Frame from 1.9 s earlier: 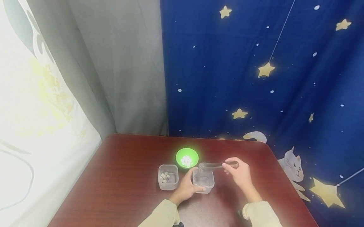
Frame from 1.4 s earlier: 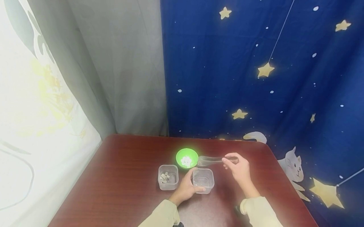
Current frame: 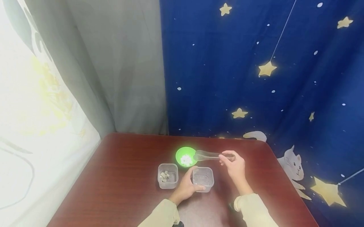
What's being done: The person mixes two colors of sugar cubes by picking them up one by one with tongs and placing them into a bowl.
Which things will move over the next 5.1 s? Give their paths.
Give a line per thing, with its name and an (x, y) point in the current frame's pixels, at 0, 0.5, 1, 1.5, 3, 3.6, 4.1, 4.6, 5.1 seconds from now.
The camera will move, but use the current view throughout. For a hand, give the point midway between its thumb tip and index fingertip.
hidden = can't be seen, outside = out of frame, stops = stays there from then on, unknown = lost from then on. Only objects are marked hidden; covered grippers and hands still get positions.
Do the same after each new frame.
metal tongs: (214, 156) (213, 163) (211, 165) (206, 167) (194, 171) (187, 172) (181, 173) (178, 173) (177, 173)
left hand: (198, 178) (197, 179) (193, 184) (189, 188) (157, 176) (160, 173) stops
right hand: (218, 155) (218, 162) (216, 164) (211, 167) (199, 169) (192, 170) (184, 170) (179, 171) (179, 171)

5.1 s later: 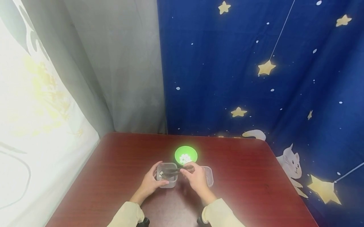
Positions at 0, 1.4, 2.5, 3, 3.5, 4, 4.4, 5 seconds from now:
metal tongs: (177, 171) (180, 171) (194, 160) (196, 160) (192, 163) (182, 170) (176, 173) (174, 174)
right hand: (178, 169) (181, 169) (198, 160) (199, 159) (195, 162) (185, 167) (178, 169) (174, 172)

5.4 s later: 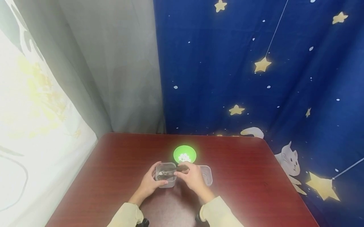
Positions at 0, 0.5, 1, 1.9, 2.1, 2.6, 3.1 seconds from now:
metal tongs: (172, 172) (172, 171) (173, 170) (175, 169) (176, 168) (183, 162) (190, 157)
right hand: (172, 171) (173, 170) (173, 169) (174, 168) (176, 167) (183, 162) (190, 158)

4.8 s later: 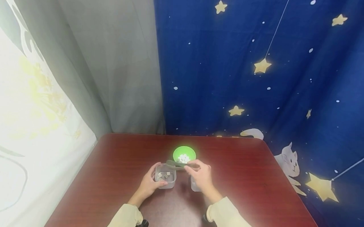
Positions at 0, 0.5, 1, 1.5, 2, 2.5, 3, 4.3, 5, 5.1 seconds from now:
metal tongs: (182, 166) (178, 169) (174, 172) (173, 174) (175, 170) stops
right hand: (182, 166) (178, 169) (174, 172) (172, 173) (176, 169) (176, 169) (173, 171) (173, 170) (175, 168) (175, 168)

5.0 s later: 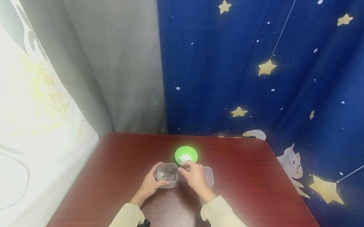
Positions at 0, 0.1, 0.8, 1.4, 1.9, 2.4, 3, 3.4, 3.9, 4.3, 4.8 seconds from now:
metal tongs: (176, 170) (176, 170) (183, 166) (198, 156) (203, 154) (207, 152) (198, 161) (187, 168) (180, 173) (178, 175) (176, 176)
right hand: (176, 168) (176, 168) (183, 164) (199, 156) (205, 154) (209, 153) (200, 160) (187, 169) (180, 172) (178, 173) (176, 175)

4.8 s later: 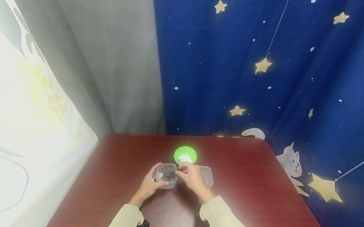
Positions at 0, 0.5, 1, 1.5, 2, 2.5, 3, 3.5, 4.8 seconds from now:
metal tongs: (173, 173) (175, 171) (179, 167) (189, 157) (195, 153) (201, 150) (199, 151) (182, 166) (173, 173)
right hand: (173, 171) (175, 170) (180, 165) (191, 156) unknown

